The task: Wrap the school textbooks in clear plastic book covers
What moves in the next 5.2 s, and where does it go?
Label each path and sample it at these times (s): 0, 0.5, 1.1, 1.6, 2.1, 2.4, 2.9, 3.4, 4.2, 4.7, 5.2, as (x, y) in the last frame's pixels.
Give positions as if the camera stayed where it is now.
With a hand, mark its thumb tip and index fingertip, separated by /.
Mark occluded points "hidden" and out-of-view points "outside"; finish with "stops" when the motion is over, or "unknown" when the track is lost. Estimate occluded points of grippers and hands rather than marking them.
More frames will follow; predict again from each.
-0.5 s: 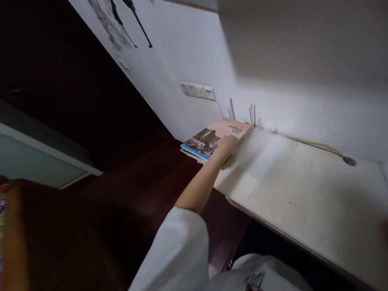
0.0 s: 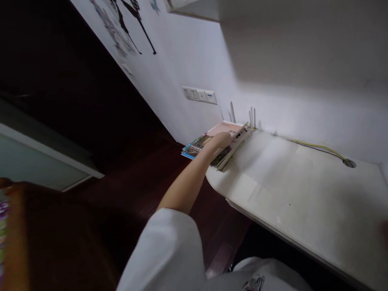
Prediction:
pink history textbook: (215, 139) (262, 121) (279, 167) (287, 187) (288, 187) (288, 186) (289, 186) (295, 190) (303, 187) (304, 189) (306, 191)
left hand: (234, 140)/(230, 143) (247, 108)/(246, 98) unknown

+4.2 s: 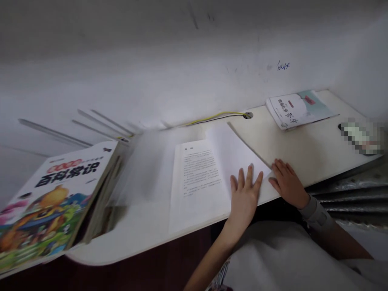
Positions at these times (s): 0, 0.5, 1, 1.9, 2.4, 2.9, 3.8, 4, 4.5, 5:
pink history textbook: (211, 174) (215, 174) (215, 175) (222, 175) (223, 174) (222, 173) (226, 172) stops
left hand: (253, 187)/(262, 173) (254, 189)/(263, 177) (261, 186)/(268, 177) (266, 193)/(271, 183) (271, 194)/(276, 185) (251, 197)/(262, 183) (264, 190)/(272, 179) (267, 192)/(275, 181) (264, 190)/(273, 175) (268, 192)/(270, 177)
right hand: (270, 180)/(269, 165) (276, 175)/(273, 157) (278, 173)/(276, 156) (282, 171)/(280, 156) (281, 172)/(278, 157) (284, 173)/(284, 159) stops

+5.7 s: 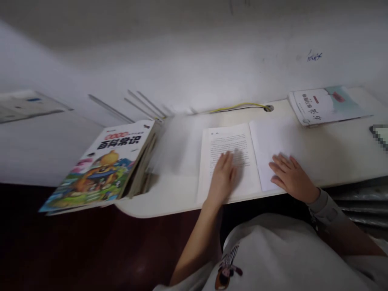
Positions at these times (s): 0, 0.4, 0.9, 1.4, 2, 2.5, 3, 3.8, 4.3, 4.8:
pink history textbook: (250, 159) (246, 159) (242, 155) (264, 152) (284, 150) (279, 151) (280, 153) (279, 150) (280, 150) (272, 149)
clear plastic book cover: (255, 158) (253, 159) (239, 159) (257, 153) (255, 157) stops
left hand: (235, 169)/(234, 155) (200, 171)/(195, 164) (204, 150)/(204, 152) (225, 144)/(227, 145) (264, 168)/(256, 156) (253, 170)/(254, 157) (251, 171)/(255, 159) (282, 188)/(282, 175) (280, 187)/(281, 180) (272, 186)/(275, 187)
right hand: (275, 177)/(271, 165) (251, 189)/(246, 179) (252, 181)/(244, 167) unknown

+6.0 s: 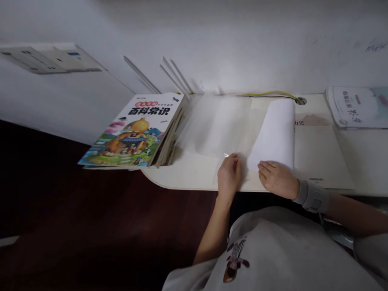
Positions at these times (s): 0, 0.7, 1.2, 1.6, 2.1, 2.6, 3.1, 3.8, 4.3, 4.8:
pink history textbook: (295, 148) (287, 150) (286, 149) (287, 150) (285, 152) (284, 152) (283, 153) (281, 155) (280, 153) (311, 152)
clear plastic book cover: (279, 147) (275, 150) (277, 148) (277, 152) (277, 152) (277, 152) (277, 152) (277, 152) (277, 154) (315, 148)
left hand: (239, 161)/(241, 163) (241, 163)/(242, 156) (248, 165)/(246, 156) (258, 175)/(257, 161) (272, 187)/(279, 176) (270, 188)/(276, 177) (263, 189)/(270, 178) (265, 192)/(265, 178) (219, 163)/(211, 145) (335, 132)/(332, 111)
right hand: (261, 176)/(259, 173) (258, 188)/(253, 186) (260, 157)/(254, 152) (264, 119)/(268, 107) (268, 122)/(268, 111) (266, 127)/(265, 114) (261, 132)/(261, 116) (259, 133)/(260, 115) (266, 171)/(267, 144) (333, 171)/(323, 145)

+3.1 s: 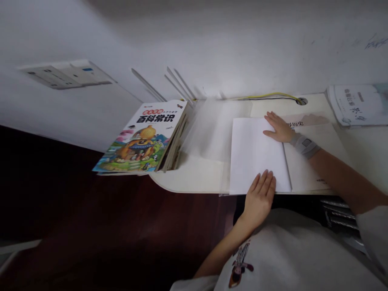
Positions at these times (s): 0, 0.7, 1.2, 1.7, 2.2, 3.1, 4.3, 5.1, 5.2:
pink history textbook: (285, 154) (283, 156) (282, 154) (312, 152) (311, 150) (299, 151) (291, 158) stops
clear plastic book cover: (279, 154) (279, 154) (279, 155) (316, 148) (323, 148) (303, 149) (292, 153) stops
left hand: (266, 190)/(273, 179) (268, 194)/(267, 179) (222, 166)/(213, 149) (334, 132)/(331, 111) (303, 150)/(296, 134) (275, 123)/(268, 120) (255, 126)/(255, 123) (266, 153)/(259, 141) (267, 152)/(260, 140)
right hand: (262, 133)/(261, 117) (260, 134)/(260, 117) (268, 173)/(268, 146) (336, 171)/(324, 145) outside/(377, 144) (347, 160)/(342, 146) (320, 126)/(316, 126) (315, 157)/(315, 142) (325, 152)/(327, 139)

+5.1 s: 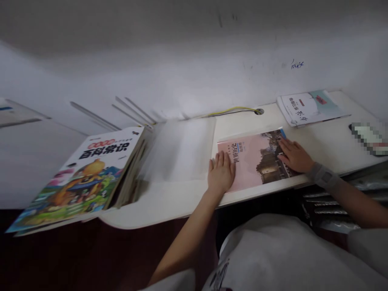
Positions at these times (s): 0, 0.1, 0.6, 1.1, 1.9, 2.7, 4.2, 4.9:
left hand: (233, 164)/(227, 153) (233, 162)/(226, 153) (248, 173)/(244, 160) (252, 151)/(249, 140) (221, 139)/(211, 130) (221, 139)/(219, 142) (242, 136)/(243, 140) (229, 136)/(229, 136)
right hand: (277, 157)/(276, 144) (284, 151)/(284, 139) (274, 168)/(270, 155) (252, 152)/(249, 142) (265, 139)/(264, 128) (274, 130)/(275, 131) (253, 133)/(254, 136) (269, 128)/(269, 127)

